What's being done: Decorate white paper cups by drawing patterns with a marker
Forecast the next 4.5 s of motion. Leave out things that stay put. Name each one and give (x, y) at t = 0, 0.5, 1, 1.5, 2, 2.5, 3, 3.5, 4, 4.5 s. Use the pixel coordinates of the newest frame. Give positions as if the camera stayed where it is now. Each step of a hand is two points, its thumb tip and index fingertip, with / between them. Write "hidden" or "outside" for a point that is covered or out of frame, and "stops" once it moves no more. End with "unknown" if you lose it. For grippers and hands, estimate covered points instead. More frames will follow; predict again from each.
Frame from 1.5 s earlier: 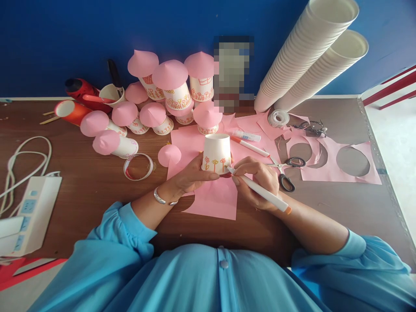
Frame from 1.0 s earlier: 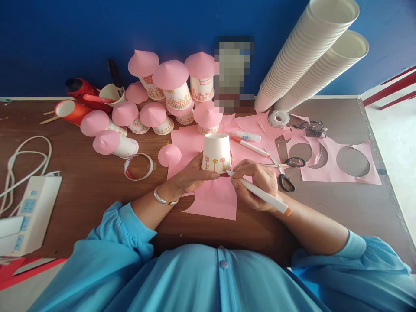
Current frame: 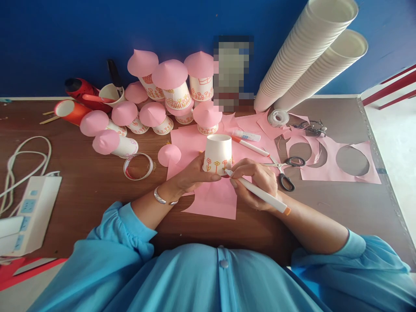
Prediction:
right hand: (234, 179)/(234, 182) (234, 179)/(234, 183) (236, 179)/(240, 178) (232, 183)/(235, 181) (230, 181)/(232, 184) (230, 181)/(231, 184) (232, 187)/(234, 187) (233, 187)/(235, 184) (235, 181)/(236, 183) (232, 181)/(233, 183)

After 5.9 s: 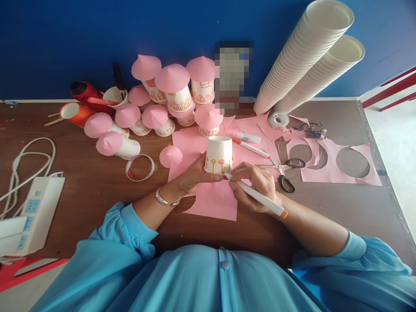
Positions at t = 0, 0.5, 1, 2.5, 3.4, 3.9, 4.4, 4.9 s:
left hand: (222, 179)/(226, 164) (224, 180)/(227, 164) (228, 181)/(229, 163) (227, 183)/(228, 161) (221, 176)/(225, 161) (226, 184)/(230, 159) (222, 174)/(226, 153) (223, 174)/(227, 154)

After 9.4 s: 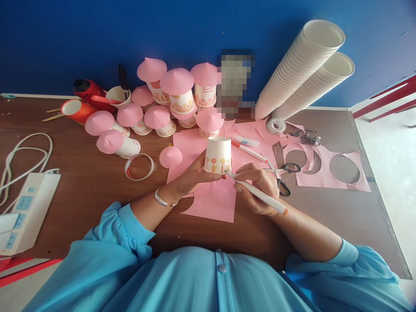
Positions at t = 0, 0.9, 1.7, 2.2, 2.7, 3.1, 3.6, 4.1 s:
white marker with orange end: (259, 193) (259, 193) (254, 172) (259, 164) (259, 165) (258, 165) (264, 168) (260, 195)
left hand: (222, 176)/(223, 158) (227, 179)/(221, 153) (227, 175)/(217, 149) (225, 176)/(220, 156) unknown
right hand: (236, 184)/(236, 183) (238, 184)/(236, 180) (239, 168)/(239, 152) (242, 166)/(245, 143) (246, 169)/(246, 144) (250, 172)/(248, 146) (248, 163)/(249, 157) (236, 185)/(238, 186)

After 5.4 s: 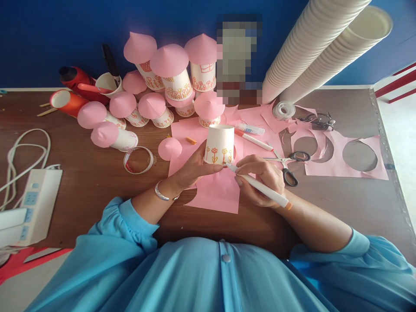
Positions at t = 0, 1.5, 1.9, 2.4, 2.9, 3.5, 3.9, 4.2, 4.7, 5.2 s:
white marker with orange end: (261, 186) (261, 184) (261, 187) (261, 187) (261, 187) (261, 188) (262, 187) (268, 179) (251, 172) (278, 187)
right hand: (236, 176)/(237, 176) (238, 173)/(239, 173) (237, 175)/(238, 177) (237, 175)/(237, 177) (237, 176)/(237, 176) (237, 176)/(237, 179) (239, 177)/(238, 178) (247, 173)/(244, 166) (229, 165)/(233, 161) (256, 181)/(241, 160)

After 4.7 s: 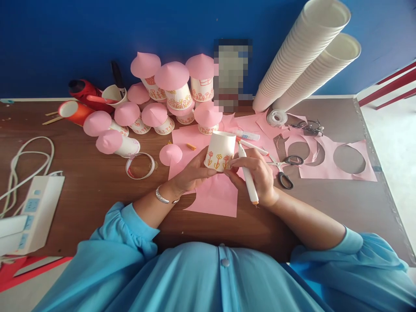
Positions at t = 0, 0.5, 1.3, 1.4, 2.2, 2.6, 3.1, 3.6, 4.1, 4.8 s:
white marker with orange end: (248, 175) (271, 187) (259, 190) (259, 190) (258, 189) (259, 189) (259, 189) (259, 188) (259, 189) (264, 179)
right hand: (227, 169)/(230, 165) (252, 183)/(237, 164) (237, 179)/(238, 176) (237, 178)/(237, 176) (236, 179)/(235, 177) (239, 179)/(238, 178) (238, 178)/(238, 177) (239, 177)/(238, 175) (239, 179)/(238, 177) (248, 178)/(246, 162)

